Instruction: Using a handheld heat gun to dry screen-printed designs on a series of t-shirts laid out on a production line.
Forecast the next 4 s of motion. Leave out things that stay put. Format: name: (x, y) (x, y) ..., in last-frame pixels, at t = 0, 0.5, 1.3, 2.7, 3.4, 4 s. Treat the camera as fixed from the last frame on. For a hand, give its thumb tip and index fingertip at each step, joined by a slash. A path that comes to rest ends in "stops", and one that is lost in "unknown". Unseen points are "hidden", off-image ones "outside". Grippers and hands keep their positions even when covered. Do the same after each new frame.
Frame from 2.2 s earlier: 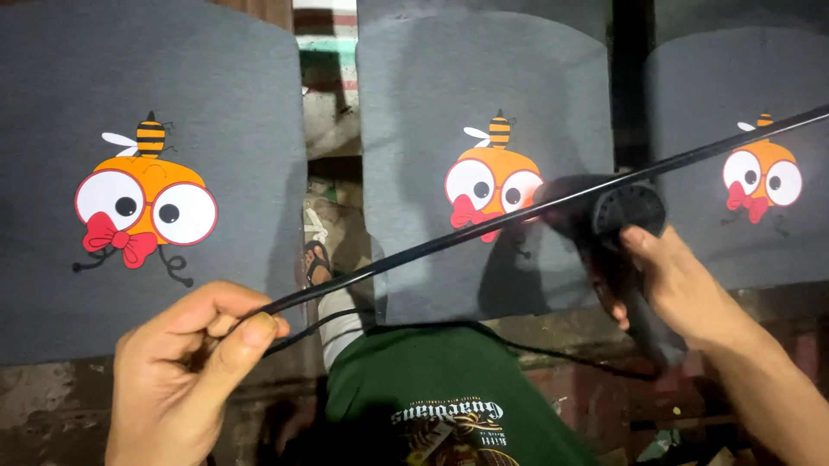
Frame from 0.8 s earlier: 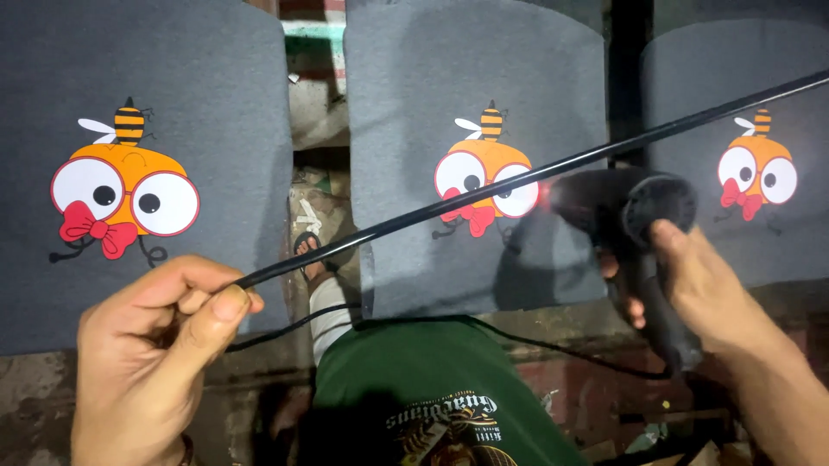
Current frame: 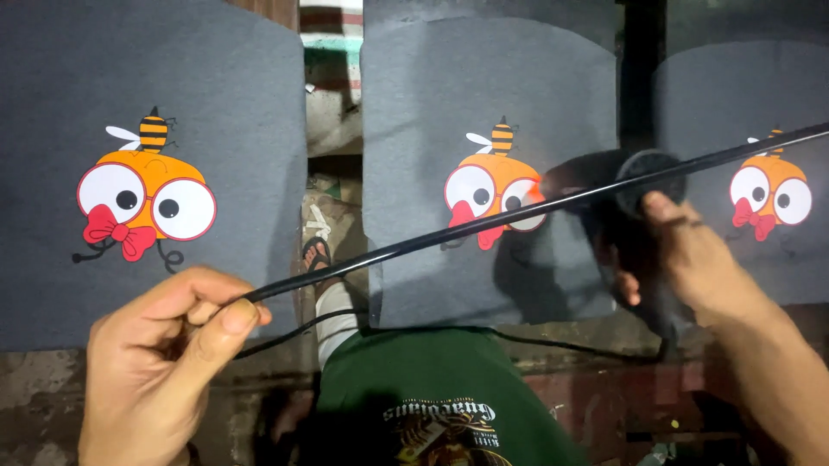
black heat gun: (627, 207) (659, 224) (676, 204) (580, 180) (560, 178) (506, 182)
black power cord: (363, 260) (388, 241) (384, 247) (342, 294) (324, 307) (322, 327)
left hand: (249, 306)/(260, 326) (265, 293)/(275, 309) (262, 302)/(268, 320) (234, 340)/(233, 366) (222, 354)/(223, 378) (213, 375)/(216, 393)
right hand: (646, 207)/(631, 239) (689, 214)/(629, 270) (708, 189)/(645, 239) (614, 165)/(580, 235) (588, 158)/(551, 222) (525, 167)/(527, 225)

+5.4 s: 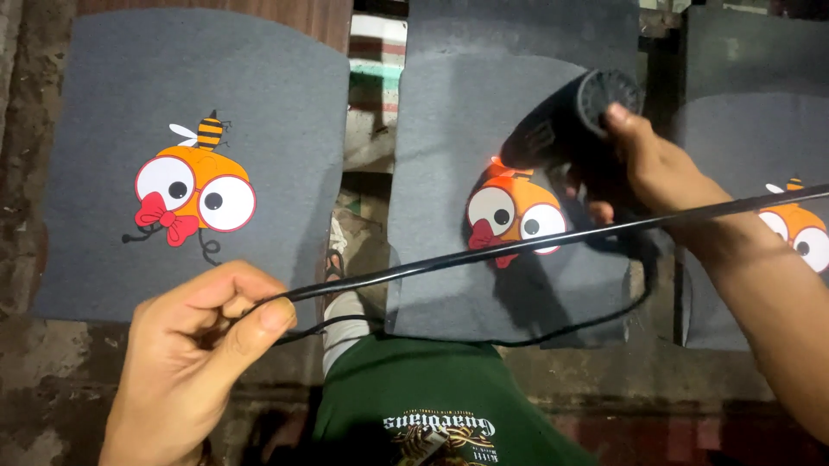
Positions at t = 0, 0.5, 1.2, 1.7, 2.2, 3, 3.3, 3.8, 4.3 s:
black heat gun: (579, 140) (584, 152) (652, 181) (690, 221) (679, 174) (671, 129) (655, 284) outside outside
black power cord: (389, 274) (403, 267) (426, 258) (420, 263) (412, 294) (324, 421) (128, 460) hidden outside
left hand: (285, 305)/(279, 336) (301, 302)/(297, 327) (314, 299)/(310, 319) (311, 303)/(307, 326) (298, 339)/(269, 376) outside outside unknown
right hand: (605, 108)/(566, 159) (617, 121)/(569, 182) (682, 155)/(637, 223) (739, 193)/(666, 234) (710, 147)/(657, 199) (723, 114)/(649, 146) outside/(624, 318) outside outside

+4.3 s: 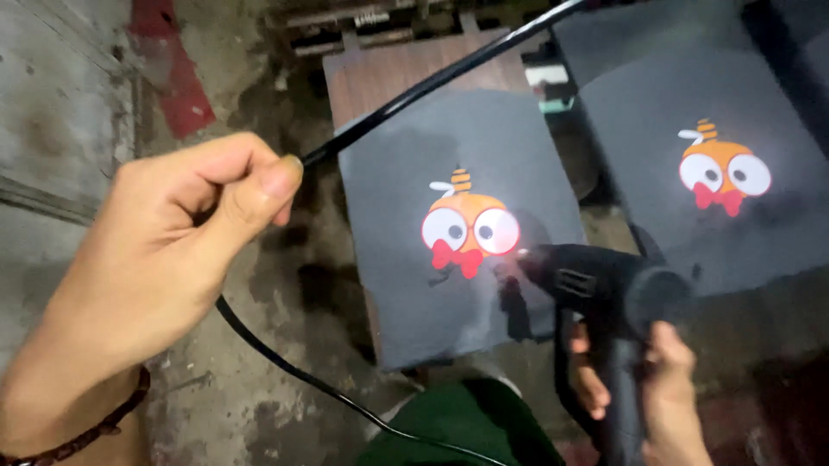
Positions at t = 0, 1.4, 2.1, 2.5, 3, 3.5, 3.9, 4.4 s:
black heat gun: (619, 304) (411, 170) (394, 132) (401, 88) (431, 101) (460, 127) (458, 140) (448, 113)
black power cord: (350, 136) (174, 8) outside outside outside outside outside outside
left hand: (287, 167)/(265, 236) outside outside outside outside outside outside outside
right hand: (664, 332)/(574, 347) (418, 161)/(381, 200) (417, 122)/(366, 159) (415, 72)/(371, 120) (449, 87)/(398, 129) (468, 114)/(429, 152) (461, 123)/(426, 170) (458, 90)/(415, 148)

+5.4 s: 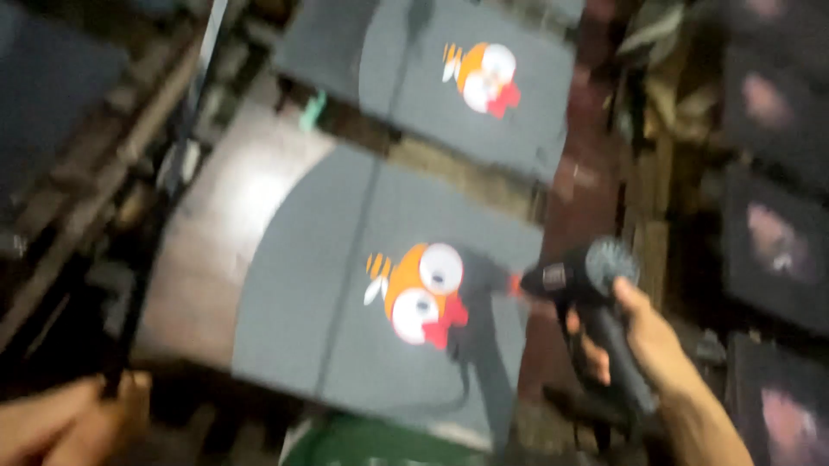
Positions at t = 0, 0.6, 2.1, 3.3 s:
black heat gun: (586, 291) (511, 284) (498, 285) (463, 281)
black power cord: (158, 233) (137, 269) hidden (136, 253)
left hand: (110, 413)/(121, 412) (109, 387)/outside unknown
right hand: (612, 279)/(566, 329) (545, 262)/(508, 324) (516, 271)/(492, 288) (468, 283)/(456, 274)

